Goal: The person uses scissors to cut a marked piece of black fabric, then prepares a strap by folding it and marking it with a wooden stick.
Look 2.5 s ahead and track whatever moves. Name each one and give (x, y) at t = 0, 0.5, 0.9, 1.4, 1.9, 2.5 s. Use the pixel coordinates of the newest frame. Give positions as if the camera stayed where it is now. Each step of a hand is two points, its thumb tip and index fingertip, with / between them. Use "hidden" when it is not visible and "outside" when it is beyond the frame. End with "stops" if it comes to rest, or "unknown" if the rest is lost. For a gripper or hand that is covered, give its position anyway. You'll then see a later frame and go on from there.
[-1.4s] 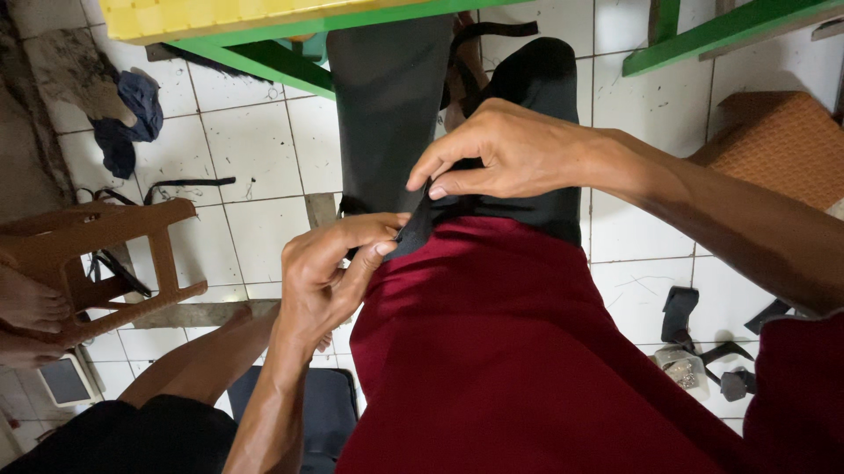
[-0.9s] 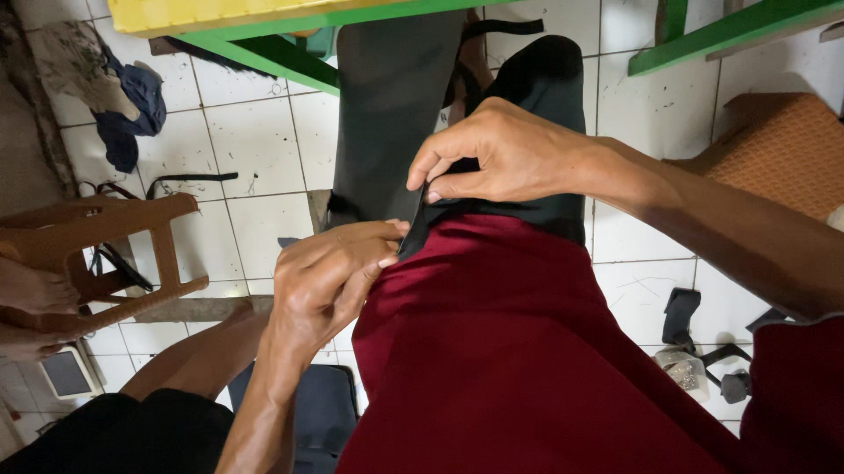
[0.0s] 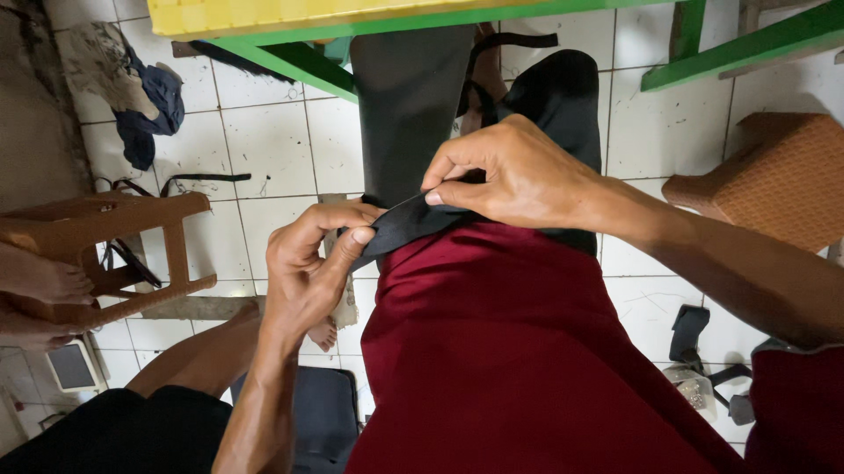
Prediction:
black fabric piece: (406, 138) (404, 146) (410, 131) (406, 114) (306, 155) (242, 172)
left hand: (374, 227)/(376, 219) (366, 226)/(361, 208) (405, 198)/(400, 190) (272, 187)/(339, 192) (158, 168)/(137, 155) outside/(16, 195)
right hand: (434, 194)/(419, 193) (417, 195)/(416, 191) (416, 186)/(410, 188) (418, 200)/(381, 150) (446, 155)/(402, 72) (454, 100)/(436, 76)

